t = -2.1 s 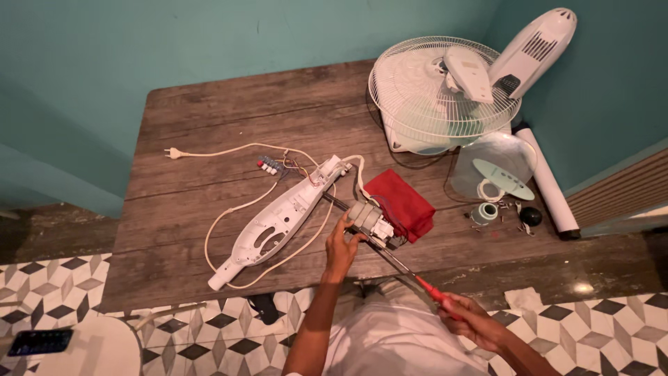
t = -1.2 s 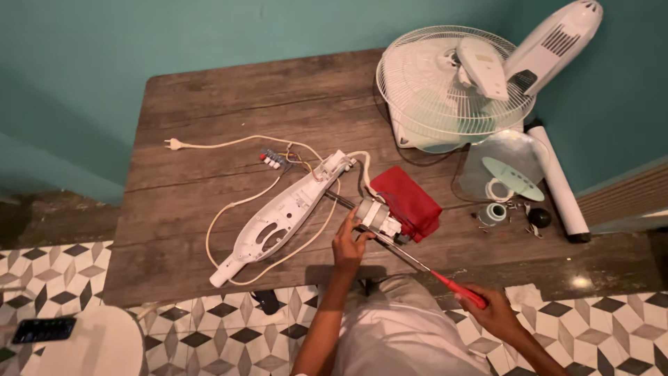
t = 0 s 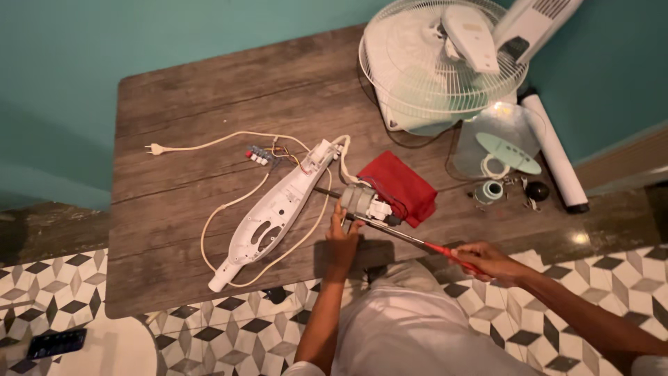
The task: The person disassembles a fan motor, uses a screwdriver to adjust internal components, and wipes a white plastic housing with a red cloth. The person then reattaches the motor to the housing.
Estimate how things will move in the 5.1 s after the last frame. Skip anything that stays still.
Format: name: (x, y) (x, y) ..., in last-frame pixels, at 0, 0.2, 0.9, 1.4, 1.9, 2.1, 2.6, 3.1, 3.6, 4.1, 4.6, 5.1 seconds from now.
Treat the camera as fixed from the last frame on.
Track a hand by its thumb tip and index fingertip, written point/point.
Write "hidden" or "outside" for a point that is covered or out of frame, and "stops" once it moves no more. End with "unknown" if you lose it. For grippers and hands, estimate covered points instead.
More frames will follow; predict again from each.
red-handled screwdriver: (433, 247) (427, 252) (406, 174) (400, 186) stops
gray metal fan motor: (363, 203) (360, 202) (365, 211) (361, 212) (362, 227) (363, 230) (359, 229) (358, 233) (359, 235) (359, 223) stops
left hand: (358, 222)/(341, 203) (356, 221)/(342, 213) (365, 225)/(344, 205) (366, 222)/(349, 202) (367, 227)/(358, 204) (365, 232)/(360, 210) (366, 233)/(362, 211) (366, 234)/(361, 213) (368, 236)/(360, 215) (359, 253)/(352, 240) (320, 258)/(322, 253) (324, 257)/(322, 253)
right hand: (456, 252)/(453, 265) (451, 263)/(450, 273) (420, 196)/(423, 181) (404, 223)/(405, 210) (397, 253)/(402, 239) (413, 249)/(416, 239) (470, 234)/(473, 225) (476, 242)/(484, 237) (484, 239)/(489, 239) (374, 251)/(374, 241) (343, 255)/(341, 248) (367, 255)/(368, 240)

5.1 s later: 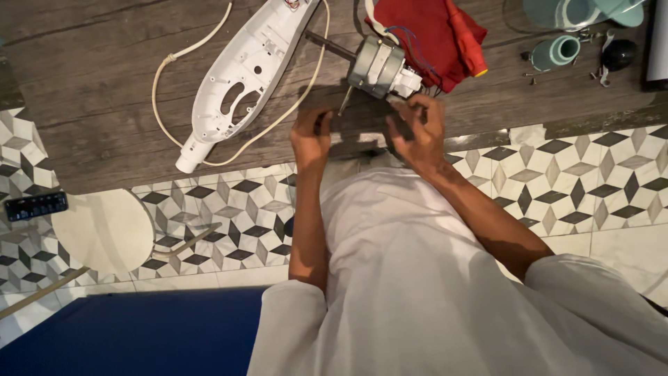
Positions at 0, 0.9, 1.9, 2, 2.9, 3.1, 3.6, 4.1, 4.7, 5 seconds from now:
gray metal fan motor: (381, 69) (405, 65) (409, 61) (406, 60) (422, 61) stops
flat metal link arm: (602, 75) (602, 75) (587, 85) (592, 86) (423, 120) (411, 103) (406, 99) (401, 95) (395, 94) (399, 99)
left hand: (330, 115)/(327, 109) (381, 92)/(373, 86) (401, 83)/(400, 53) (403, 86)/(399, 52) (392, 114)/(421, 46) (384, 116)/(415, 52) (406, 102)/(425, 43) (402, 95)/(418, 45) (405, 96)/(416, 46) (410, 108)/(417, 44)
right hand: (391, 119)/(397, 101) (442, 81)/(441, 66) (596, 87)/(597, 89) (601, 86)/(601, 89) (449, 123)/(451, 117) (435, 104)/(438, 97) (424, 103)/(426, 96) stops

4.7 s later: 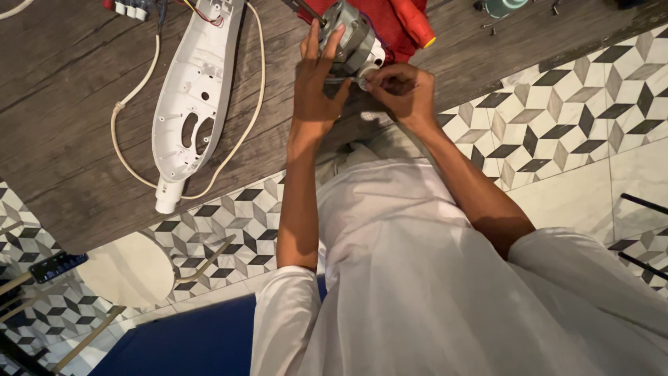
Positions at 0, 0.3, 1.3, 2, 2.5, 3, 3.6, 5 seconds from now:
flat metal link arm: (340, 80) (342, 88) (361, 82) (363, 82) (354, 88) hidden hidden hidden
left hand: (351, 80)/(341, 29) (358, 92)/(340, 27) (367, 83)/(345, 20) (366, 82)/(340, 20) (366, 84)/(337, 24) (356, 82)/(330, 27) (352, 83)/(331, 27) (350, 79)/(333, 24)
right hand: (372, 86)/(378, 79) (371, 85)/(378, 79) (477, 75)/(481, 72) unknown

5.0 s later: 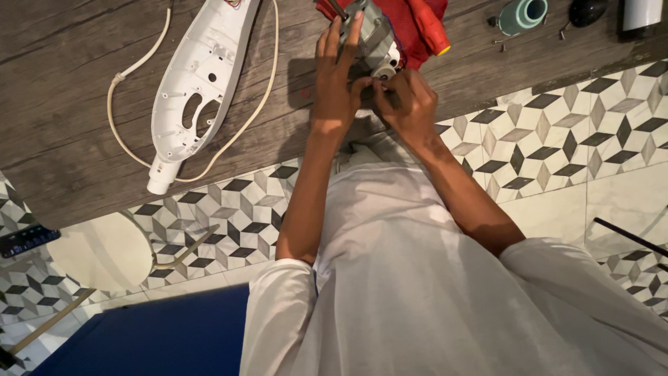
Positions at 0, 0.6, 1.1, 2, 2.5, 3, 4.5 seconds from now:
red-handled screwdriver: (425, 19) (425, 19) (437, 21) (501, 143) (502, 138) (462, 169) (465, 156)
left hand: (367, 79)/(360, 21) (370, 79)/(363, 18) (372, 79)/(364, 16) (375, 73)/(364, 13) (374, 73)/(365, 13) (377, 75)/(365, 12) (375, 61)/outside
right hand: (378, 81)/(387, 83) (429, 62)/(435, 60) (435, 48)/(456, 19) (559, 176)/(577, 151) (554, 171)/(572, 143) (496, 207)/(511, 191) (509, 204)/(486, 165)

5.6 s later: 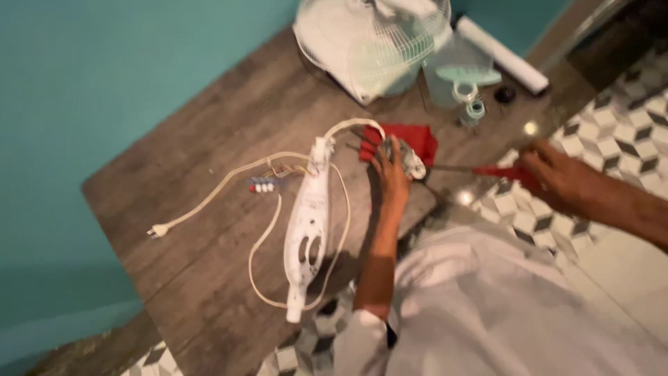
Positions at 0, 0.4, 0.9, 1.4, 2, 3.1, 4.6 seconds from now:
red-handled screwdriver: (488, 171) (477, 165) (476, 175) (467, 169) (467, 181) (469, 182) (478, 198)
gray metal fan motor: (403, 158) (393, 160) (395, 172) stops
left hand: (409, 174)/(392, 138) (401, 186)/(387, 147) (398, 194)/(391, 156) (396, 195)/(393, 157) (398, 192)/(391, 155) (400, 194)/(392, 155) (395, 194)/(396, 159)
right hand: (529, 189)/(516, 167) (505, 183)/(504, 158) (505, 186)/(508, 163) (494, 182)/(496, 160) (492, 194)/(500, 176) (497, 187)/(508, 178) (504, 217)/(514, 198)

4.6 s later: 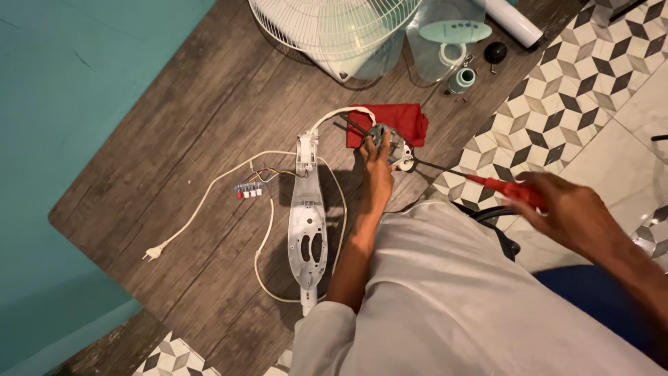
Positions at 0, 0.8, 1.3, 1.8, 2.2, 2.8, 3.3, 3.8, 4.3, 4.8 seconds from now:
red-handled screwdriver: (482, 181) (476, 179) (469, 173) (478, 182) (484, 185) (505, 176) (515, 171) (556, 118) (468, 79) (479, 52)
gray metal fan motor: (391, 145) (389, 145) (389, 146) (389, 148) (390, 149) (404, 143) (413, 141) (426, 133) (441, 120) (443, 113)
left hand: (390, 169)/(389, 132) (394, 170)/(387, 132) (396, 174)/(386, 132) (397, 175)/(389, 135) (400, 175)/(390, 133) (410, 168)/(403, 129) (420, 168)/(412, 126) (429, 159)/(422, 117) (439, 149)/(432, 107) (439, 141)/(431, 106)
right hand: (511, 203)/(523, 181) (509, 197)/(507, 180) (522, 202)/(483, 169) (507, 195)/(510, 187) (521, 190)/(512, 199) (550, 178)/(541, 186) (564, 176)/(552, 175) (595, 133)/(580, 128) (489, 103)/(480, 83) (464, 142)/(450, 92)

